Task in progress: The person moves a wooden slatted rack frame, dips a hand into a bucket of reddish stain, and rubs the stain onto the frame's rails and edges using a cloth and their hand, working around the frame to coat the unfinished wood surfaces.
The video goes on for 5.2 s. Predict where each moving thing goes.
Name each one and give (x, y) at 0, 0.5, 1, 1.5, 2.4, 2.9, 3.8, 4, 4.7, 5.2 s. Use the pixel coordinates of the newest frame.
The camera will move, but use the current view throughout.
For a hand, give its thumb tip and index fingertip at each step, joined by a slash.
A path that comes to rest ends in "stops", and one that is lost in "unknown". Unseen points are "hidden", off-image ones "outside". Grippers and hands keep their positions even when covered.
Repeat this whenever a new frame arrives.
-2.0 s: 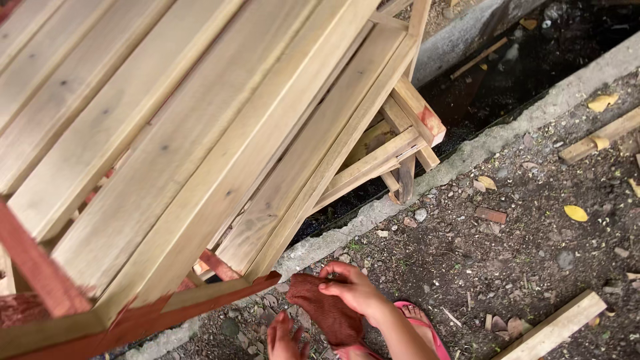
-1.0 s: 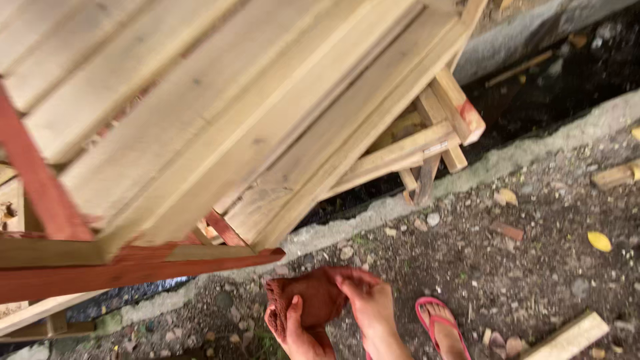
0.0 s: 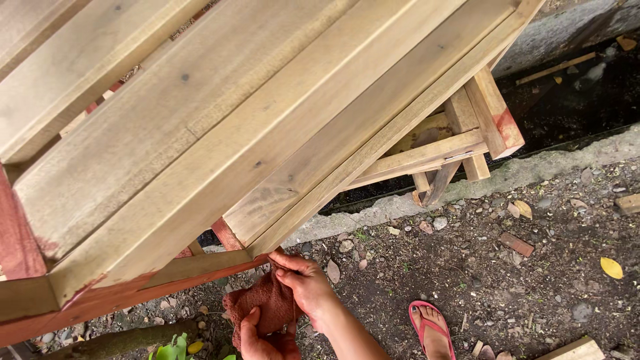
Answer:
reddish-brown stained cloth: (262, 303) (278, 305) (274, 290) (278, 308) (203, 313) (206, 308) (275, 275) (287, 285) (271, 283) (277, 279)
left hand: (252, 311)/(254, 297) (265, 312)/(264, 300) (272, 289)/(259, 286) (237, 310)/(228, 297) (189, 317)/(186, 288) (192, 312)/(172, 287) (266, 276)/(253, 274) (273, 278)/(258, 272) (266, 281)/(248, 278) (271, 278)/(256, 274)
right hand: (274, 271)/(267, 254) (295, 266)/(288, 253) (286, 253)/(278, 244) (296, 268)/(291, 269) (204, 259)/(200, 234) (223, 257)/(215, 237) (275, 236)/(266, 217) (287, 244)/(275, 232) (274, 240)/(260, 225) (280, 240)/(267, 229)

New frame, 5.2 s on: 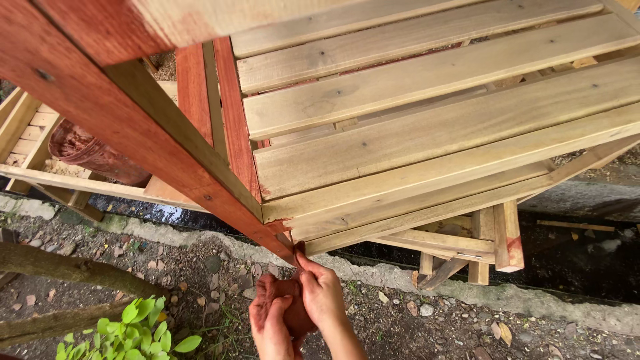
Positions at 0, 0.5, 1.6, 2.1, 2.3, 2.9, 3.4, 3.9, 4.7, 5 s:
reddish-brown stained cloth: (288, 302) (282, 285) (323, 265) (283, 210) (273, 182) (262, 209) (221, 191) (212, 190) (233, 201) (244, 218)
left hand: (284, 299)/(271, 289) (287, 284)/(266, 268) (309, 259)/(289, 234) (250, 211)/(220, 196) (249, 190)/(207, 183) (207, 210)/(213, 202) (169, 202)/(182, 190) (175, 186)/(177, 185) (217, 206)/(249, 187) (228, 225)/(252, 209)
right hand: (305, 272)/(297, 258) (303, 257)/(297, 241) (376, 226)/(376, 226) (326, 164)/(316, 161) (307, 128)/(298, 120) (282, 127)/(279, 129) (234, 156)/(224, 131) (230, 148)/(223, 115) (251, 169)/(246, 126) (261, 194)/(258, 161)

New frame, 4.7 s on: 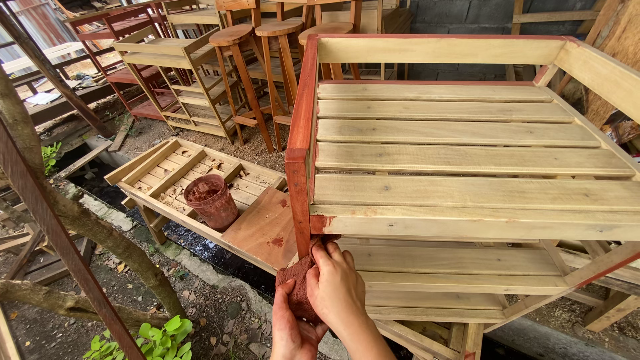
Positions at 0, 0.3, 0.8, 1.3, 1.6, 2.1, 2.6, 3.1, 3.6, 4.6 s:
reddish-brown stained cloth: (299, 283) (298, 294) (298, 307) (301, 315) (308, 319) (312, 313) (290, 295) (282, 292) (287, 286) (282, 222)
left hand: (290, 283)/(307, 276) (288, 295)/(302, 288) (289, 306)/(298, 301) (292, 310)/(308, 307) (300, 311)/(314, 307) (299, 304)/(304, 303) (273, 292)/(285, 287) (269, 287)/(288, 280) (277, 278)/(292, 275) (295, 219)/(283, 207)
right hand: (314, 270)/(318, 246) (313, 283)/(315, 262) (312, 297)/(312, 273) (312, 300)/(313, 285) (320, 303)/(315, 292) (322, 281)/(321, 277) (306, 272)/(307, 258) (301, 272)/(301, 262) (306, 268)/(309, 249) (314, 182)/(311, 165)

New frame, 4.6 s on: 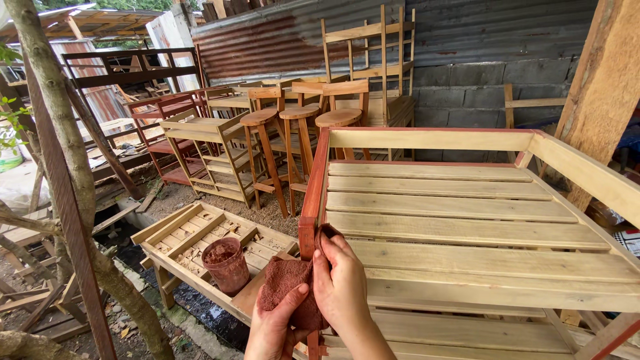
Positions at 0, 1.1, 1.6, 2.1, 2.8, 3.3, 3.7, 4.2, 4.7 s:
reddish-brown stained cloth: (289, 287) (298, 288) (303, 309) (306, 312) (295, 334) (287, 334) (308, 335) (367, 327) (319, 202)
left hand: (301, 285)/(291, 273) (310, 298)/(296, 284) (313, 312)/(300, 296) (322, 321)/(305, 302) (289, 336)/(269, 323) (293, 331)/(272, 322) (275, 307)/(279, 307) (332, 299)/(340, 291) (292, 275)/(283, 267)
right hand: (318, 251)/(316, 236) (322, 278)/(325, 259) (323, 293)/(328, 284) (328, 299)/(321, 283) (315, 269)/(319, 273) (304, 292)/(303, 287) (343, 312)/(336, 310) (391, 312)/(366, 300) (314, 228)/(301, 182)

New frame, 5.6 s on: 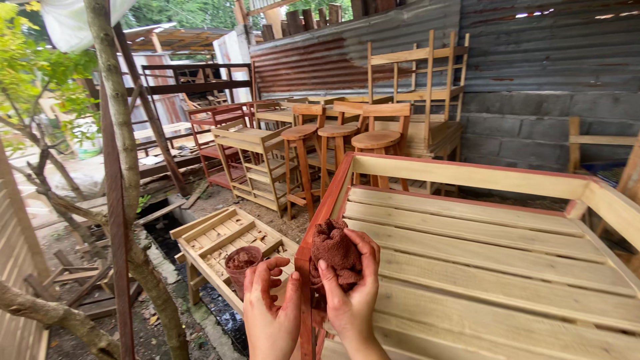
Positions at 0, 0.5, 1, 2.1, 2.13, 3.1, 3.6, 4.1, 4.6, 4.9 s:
reddish-brown stained cloth: (334, 256) (347, 201) (324, 268) (343, 206) (342, 209) (342, 256) (350, 195) (350, 176) (331, 205) (343, 183)
left hand: (296, 276)/(285, 264) (289, 273)/(278, 263) (295, 266)/(281, 259) (283, 263)/(273, 260) (282, 264)/(274, 260) (306, 252)/(295, 258) (338, 212)/(326, 193) (312, 207)/(307, 202) (307, 211)/(300, 209) (307, 211)/(309, 210)
right hand: (321, 259)/(344, 231) (338, 184)/(365, 171) (316, 273)/(330, 247) (331, 191)/(358, 173) (330, 193)/(354, 176) (339, 248)/(345, 221) (336, 186)/(347, 169) (341, 163)/(355, 153) (323, 197)/(327, 183) (336, 170)/(348, 163)

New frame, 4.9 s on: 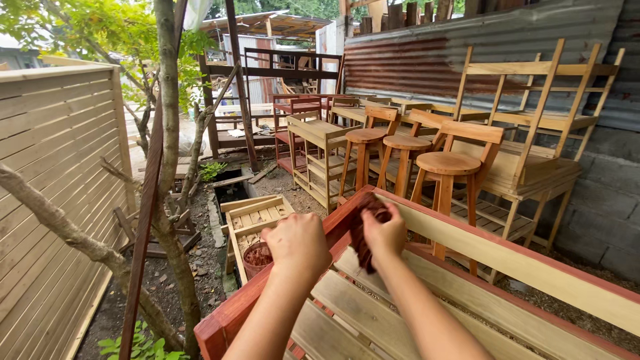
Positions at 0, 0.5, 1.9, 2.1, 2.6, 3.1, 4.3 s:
reddish-brown stained cloth: (367, 224) (373, 227) (394, 167) (386, 221) (372, 215) (351, 249) (333, 289)
left hand: (307, 250)/(310, 249) (312, 244)/(314, 239) (315, 239)/(312, 238) (315, 236)/(311, 236) (305, 238)/(296, 235) (247, 270)/(242, 260) (249, 318)/(249, 306)
right hand: (361, 207)/(383, 199) (368, 198)/(374, 192) (383, 133)/(385, 126) (364, 194)/(365, 189) (357, 204)/(375, 177) (336, 238)/(346, 206) (330, 269)/(334, 247)

